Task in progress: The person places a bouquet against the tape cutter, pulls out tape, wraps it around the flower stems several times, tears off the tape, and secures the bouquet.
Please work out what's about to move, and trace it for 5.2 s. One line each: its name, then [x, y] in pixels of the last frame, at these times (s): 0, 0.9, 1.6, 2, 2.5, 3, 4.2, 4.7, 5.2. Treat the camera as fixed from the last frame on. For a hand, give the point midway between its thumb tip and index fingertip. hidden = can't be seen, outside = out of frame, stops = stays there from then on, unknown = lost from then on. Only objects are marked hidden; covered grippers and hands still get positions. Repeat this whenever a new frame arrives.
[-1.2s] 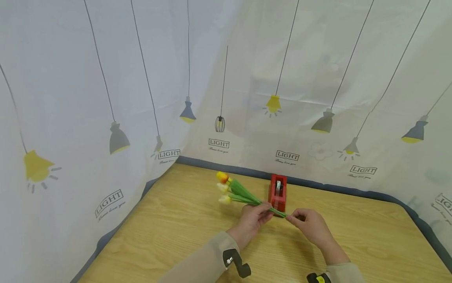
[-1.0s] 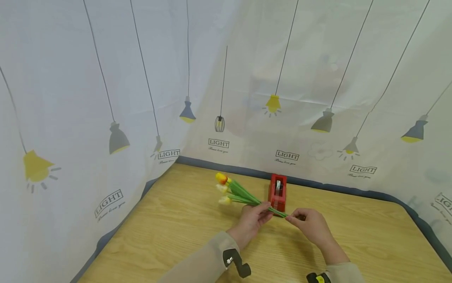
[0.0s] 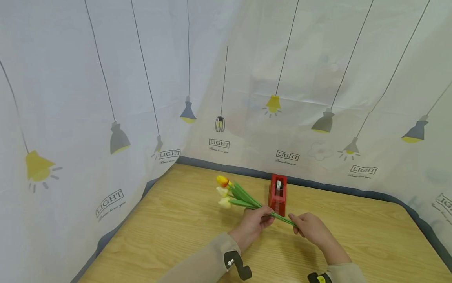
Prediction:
right hand: [288, 219] [286, 214] [286, 216] [288, 220] [287, 217] [287, 215] [285, 215] [280, 205] [276, 205]

